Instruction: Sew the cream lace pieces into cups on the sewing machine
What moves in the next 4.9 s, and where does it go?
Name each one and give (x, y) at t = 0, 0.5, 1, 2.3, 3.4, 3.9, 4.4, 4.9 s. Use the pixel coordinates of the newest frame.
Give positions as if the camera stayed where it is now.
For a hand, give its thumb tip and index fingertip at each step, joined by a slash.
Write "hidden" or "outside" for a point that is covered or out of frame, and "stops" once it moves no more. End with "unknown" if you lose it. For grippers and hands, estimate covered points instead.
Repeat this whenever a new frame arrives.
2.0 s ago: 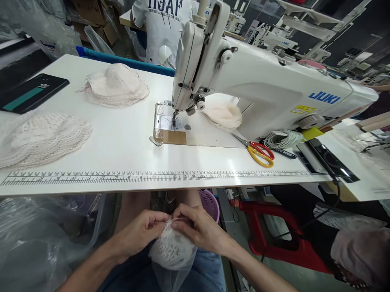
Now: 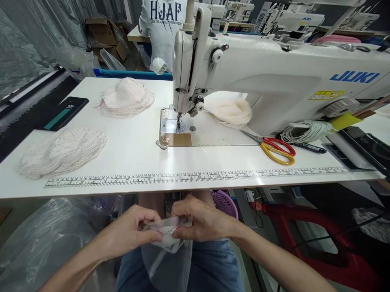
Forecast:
cream lace cup with mesh lining: (167, 247) (128, 241) (160, 236) (164, 243) (170, 251) (170, 247) stops
left hand: (166, 234)/(162, 241) (146, 208)/(138, 215) (148, 226)/(145, 197) (157, 256)/(156, 261) (164, 254)/(165, 262) (161, 248)/(163, 257) (164, 253)/(169, 263) (167, 254)/(161, 261)
right hand: (174, 237)/(178, 230) (123, 260)/(133, 219) (160, 223)/(164, 224) (171, 250)/(174, 242) (177, 252)/(179, 248) (181, 246)/(184, 243) (179, 250)/(180, 246) (175, 252)/(178, 243)

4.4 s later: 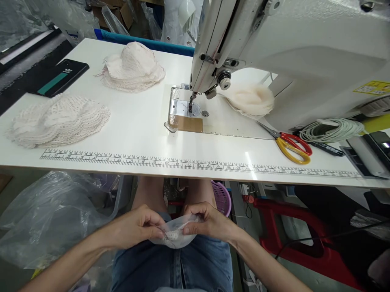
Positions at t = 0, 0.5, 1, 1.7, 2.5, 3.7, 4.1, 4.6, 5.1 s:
cream lace cup with mesh lining: (175, 233) (174, 232) (171, 229) (166, 226) (162, 232) (131, 54) (131, 68) stops
cream lace piece: hidden hidden hidden hidden hidden (72, 120) (72, 120) (63, 124) (60, 115)
left hand: (166, 236)/(171, 245) (169, 237)/(162, 242) (170, 233)/(162, 240) (163, 232)/(158, 241) (158, 236)/(155, 245) (104, 36)/(92, 21) (79, 79)/(89, 73) (62, 101)/(68, 112) (24, 92)/(40, 103)
right hand: (183, 235)/(183, 230) (179, 236)/(181, 228) (181, 235)/(183, 225) (174, 237)/(177, 225) (169, 234)/(168, 232) (142, 23)/(145, 30) (148, 45)/(152, 40) (98, 109)/(99, 106) (56, 79)/(77, 102)

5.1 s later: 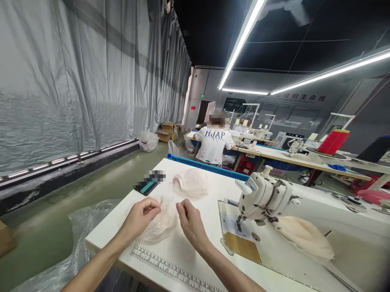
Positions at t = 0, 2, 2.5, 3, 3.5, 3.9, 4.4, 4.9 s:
cream lace piece: (160, 217) hidden hidden hidden (216, 255) stops
cream lace piece: hidden outside (284, 284) stops
sheer mesh lining piece: (303, 235) (303, 235) (299, 242) (334, 265) outside hidden outside outside
right hand: (177, 202)/(178, 215) (299, 285)/(288, 269) (298, 237)/(301, 241) outside/(383, 278) outside unknown

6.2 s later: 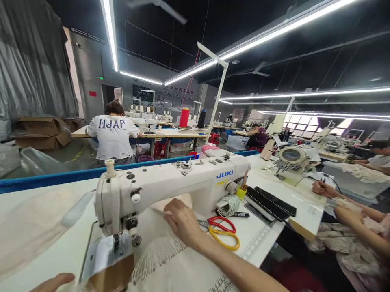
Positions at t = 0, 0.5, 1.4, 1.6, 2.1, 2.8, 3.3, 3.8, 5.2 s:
sheer mesh lining piece: (171, 204) (170, 208) outside hidden hidden hidden hidden outside outside
right hand: (166, 218)/(164, 214) (175, 199)/(173, 200) outside unknown

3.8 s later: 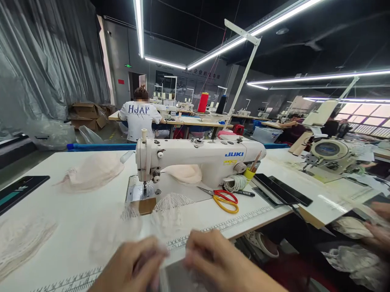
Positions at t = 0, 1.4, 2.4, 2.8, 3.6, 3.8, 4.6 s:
cream lace piece: (116, 227) (127, 238) (134, 242) (136, 241) (138, 238) (146, 231) (147, 215)
sheer mesh lining piece: (175, 277) (115, 234) (128, 229) (131, 227) (133, 225) (142, 222) (146, 208)
left hand: (165, 232)/(167, 243) (117, 205)/(120, 207) (127, 204)/(124, 213) (125, 207)/(126, 210) (127, 204)/(134, 208) (138, 208)/(140, 207) (140, 193)/(146, 192)
right hand: (185, 255)/(191, 262) (131, 211)/(132, 202) (146, 206)/(147, 210) (147, 209)/(138, 213) (144, 212)/(145, 214) (153, 204)/(151, 205) (158, 194)/(156, 194)

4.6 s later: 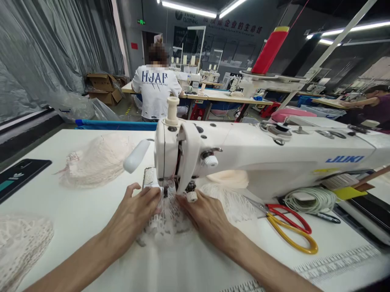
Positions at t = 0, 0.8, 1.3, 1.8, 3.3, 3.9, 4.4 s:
cream lace piece: (167, 223) (166, 223) (166, 223) (165, 220) (165, 220) (159, 195) (158, 188)
sheer mesh lining piece: (167, 235) (166, 236) (168, 238) (168, 230) (168, 229) (166, 213) (167, 204)
left hand: (157, 205)/(166, 204) (161, 229)/(157, 245) (160, 241)/(169, 248) (165, 245)/(172, 249) (164, 255)/(171, 253) (172, 222)/(170, 219) (169, 211)/(172, 201)
right hand: (184, 207)/(181, 206) (177, 243)/(173, 235) (181, 249)/(177, 257) (181, 249)/(178, 257) (179, 257)/(174, 260) (164, 248)/(171, 204) (167, 228)/(169, 200)

